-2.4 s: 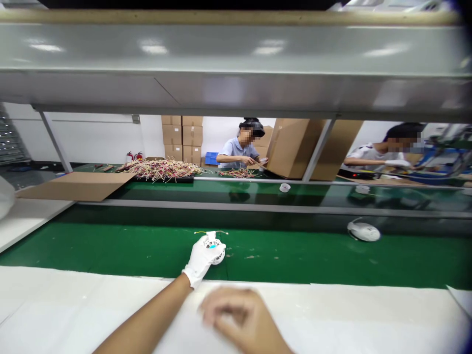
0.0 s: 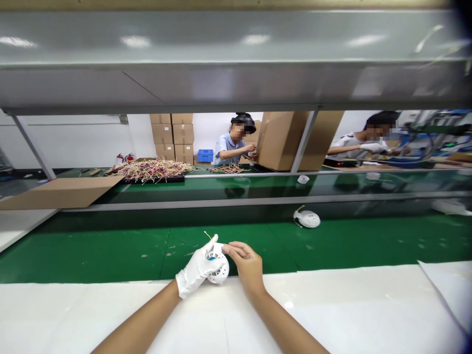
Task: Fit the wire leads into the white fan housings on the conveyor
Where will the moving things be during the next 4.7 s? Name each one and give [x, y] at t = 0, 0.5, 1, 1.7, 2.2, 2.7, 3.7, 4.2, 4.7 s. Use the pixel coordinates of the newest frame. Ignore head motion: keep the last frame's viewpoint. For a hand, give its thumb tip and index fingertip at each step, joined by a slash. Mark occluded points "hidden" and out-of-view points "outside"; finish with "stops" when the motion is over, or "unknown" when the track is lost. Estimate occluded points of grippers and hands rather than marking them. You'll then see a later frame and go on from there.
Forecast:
left hand: [228, 262]/[221, 234] [216, 249]/[228, 245] [214, 252]/[226, 248] [225, 271]/[219, 234] [221, 262]/[214, 229] [223, 263]/[217, 231] unknown
right hand: [226, 246]/[229, 245] [224, 250]/[227, 247] [225, 251]/[228, 249] [225, 250]/[228, 247] [222, 251]/[222, 239] [223, 247]/[220, 247] [224, 248]/[222, 251] [225, 253]/[219, 252] [225, 254]/[217, 249]

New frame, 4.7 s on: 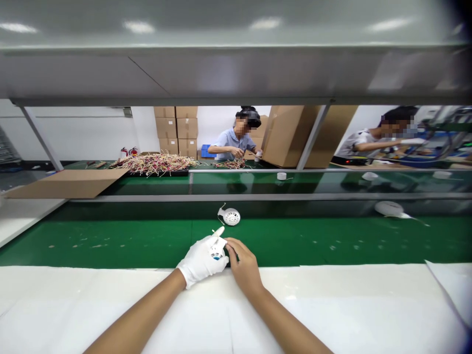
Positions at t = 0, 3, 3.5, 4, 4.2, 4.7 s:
white fan housing with wire leads: [231, 216] [231, 216] [231, 216] [152, 218] [149, 216] [163, 221]

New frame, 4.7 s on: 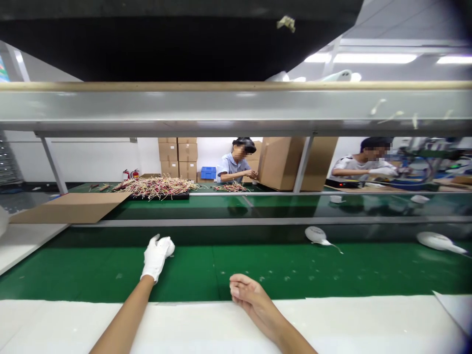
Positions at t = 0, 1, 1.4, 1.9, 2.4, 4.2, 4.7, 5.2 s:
white fan housing with wire leads: [166, 248] [217, 272] [215, 274] [217, 277] [222, 280] [225, 292] stops
left hand: [167, 237]/[162, 235] [226, 278]/[212, 261] [219, 276]/[208, 256] [219, 278]/[211, 256] [219, 278]/[224, 258] [228, 286]/[227, 279] unknown
right hand: [236, 290]/[234, 281] [233, 268]/[230, 263] [227, 275]/[227, 269] [226, 274]/[226, 272] [233, 269]/[230, 266] [231, 277]/[233, 273] [230, 277]/[230, 271] [231, 274]/[225, 272]

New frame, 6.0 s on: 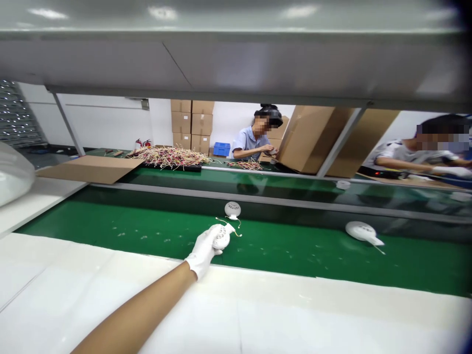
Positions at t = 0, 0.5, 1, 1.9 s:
white fan housing with wire leads: [219, 236] [216, 237] [215, 238] [225, 245]
left hand: [220, 225]/[223, 234] [226, 232]/[219, 242] [229, 234]/[223, 236] [234, 250]/[231, 234]

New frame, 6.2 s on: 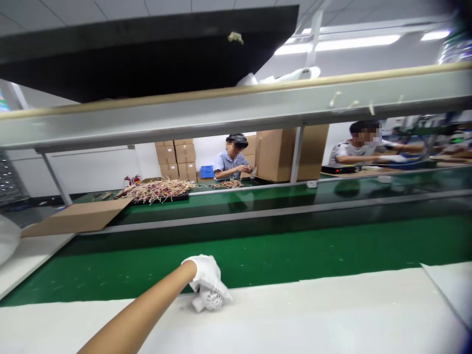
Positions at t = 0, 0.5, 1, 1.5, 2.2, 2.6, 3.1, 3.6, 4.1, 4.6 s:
white fan housing with wire leads: hidden [153, 290] [181, 279] [208, 270] [210, 278] [212, 283] [219, 289] [216, 280] [209, 271] [211, 274]

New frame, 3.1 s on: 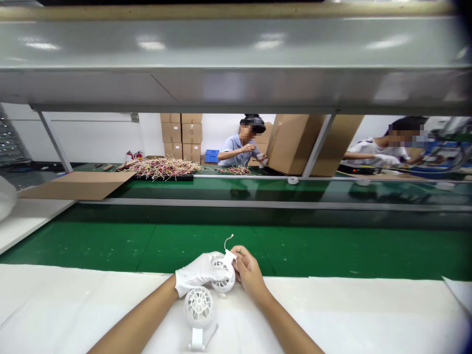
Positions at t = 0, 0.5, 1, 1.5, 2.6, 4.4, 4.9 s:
white fan housing with wire leads: [223, 275] [220, 266] [213, 256] [215, 259] [217, 268] [215, 250] [204, 245]
left hand: [226, 266]/[228, 263] [225, 256]/[228, 259] [212, 244]/[216, 241] [217, 248]/[221, 243] [216, 247]/[228, 249] [214, 245]/[219, 235] [199, 231]/[211, 234]
right hand: [231, 252]/[232, 256] [247, 246]/[247, 243] [235, 248]/[233, 244] [233, 249]/[229, 244] [231, 251]/[231, 249] outside unknown

